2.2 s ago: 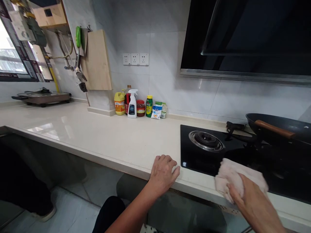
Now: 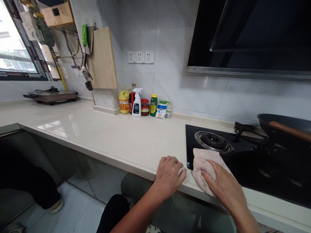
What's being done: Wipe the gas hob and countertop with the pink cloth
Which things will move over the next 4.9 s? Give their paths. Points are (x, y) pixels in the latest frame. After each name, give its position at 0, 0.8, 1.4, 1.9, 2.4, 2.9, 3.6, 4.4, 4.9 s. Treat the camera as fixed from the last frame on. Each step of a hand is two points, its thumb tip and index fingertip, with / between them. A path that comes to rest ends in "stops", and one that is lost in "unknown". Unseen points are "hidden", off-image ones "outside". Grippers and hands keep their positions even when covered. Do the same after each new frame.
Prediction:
pink cloth: (209, 168) (185, 164) (190, 168) (191, 167) (196, 161) (190, 139) (190, 167) (146, 154) (148, 153)
left hand: (183, 169)/(183, 168) (182, 166)/(179, 153) (183, 167)/(179, 154) (190, 177)/(187, 156) (203, 174)/(195, 156) (199, 143)/(192, 136) (194, 186)/(190, 171) (146, 159)/(145, 153) (153, 160)/(149, 154)
right hand: (205, 171)/(207, 162) (185, 170)/(183, 157) (228, 175)/(226, 181) (228, 175)/(225, 182) (226, 174)/(224, 182) (227, 173)/(226, 183) (224, 174)/(225, 184) stops

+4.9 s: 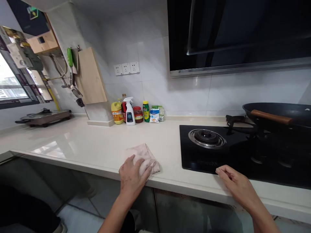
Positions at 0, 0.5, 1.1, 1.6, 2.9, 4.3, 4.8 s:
pink cloth: (143, 161) (160, 165) (168, 145) (175, 131) (175, 129) hidden (172, 132)
left hand: (148, 166)/(144, 161) (166, 176)/(162, 166) (173, 154)/(169, 143) (180, 134)/(175, 129) (180, 131)/(176, 128) (173, 149)/(170, 130) (173, 152)/(172, 144)
right hand: (217, 169)/(219, 179) (199, 169)/(202, 177) (179, 156)/(184, 162) (178, 158)/(180, 159) (178, 152)/(178, 146) unknown

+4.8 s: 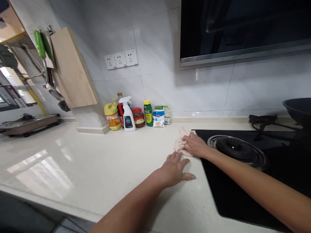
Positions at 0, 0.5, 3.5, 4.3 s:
pink cloth: (185, 142) (194, 138) (215, 135) (209, 152)
right hand: (186, 145)/(183, 141) (196, 138)/(193, 135) (208, 131)/(211, 132) (207, 156)/(206, 151)

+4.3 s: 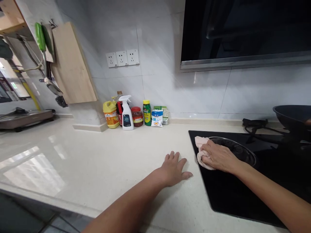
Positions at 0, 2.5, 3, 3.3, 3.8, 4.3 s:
pink cloth: (205, 153) hidden (205, 157) (195, 143) (184, 141) (188, 163)
left hand: (193, 175)/(186, 162) (194, 176)/(186, 162) (195, 177)/(186, 162) (195, 177)/(186, 162) (195, 173)/(187, 151) (188, 154)/(188, 152)

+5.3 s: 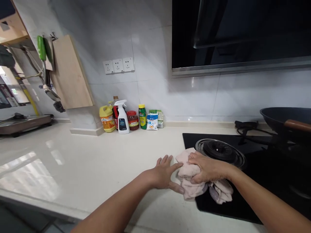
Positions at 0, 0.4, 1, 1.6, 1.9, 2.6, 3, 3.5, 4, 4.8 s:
pink cloth: (199, 175) (211, 172) (212, 168) (217, 176) (218, 182) (197, 162) (186, 170) (189, 170) (161, 152) (175, 172)
right hand: (195, 183)/(190, 170) (204, 178)/(196, 165) (207, 169)/(201, 160) (210, 176)/(203, 165) (209, 182)/(200, 168) (190, 167)/(189, 159) (188, 177)/(180, 163) (190, 152)/(193, 158) (190, 154)/(192, 157) (188, 157)/(188, 157)

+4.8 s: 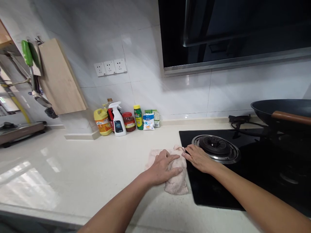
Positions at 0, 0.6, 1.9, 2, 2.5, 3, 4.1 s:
pink cloth: (172, 170) (173, 173) (172, 168) (172, 169) (173, 164) (177, 160) (178, 163)
left hand: (182, 170)/(181, 157) (185, 178)/(184, 167) (177, 160)/(177, 160) (178, 160)/(177, 160) (180, 164)/(178, 154) (172, 165)/(175, 149) (165, 155)/(169, 152)
right hand: (184, 154)/(185, 154) (184, 155)/(183, 154) (178, 176)/(179, 167) (179, 173)/(180, 167) (182, 159)/(182, 159) (186, 147)/(185, 148) (187, 162)/(184, 154)

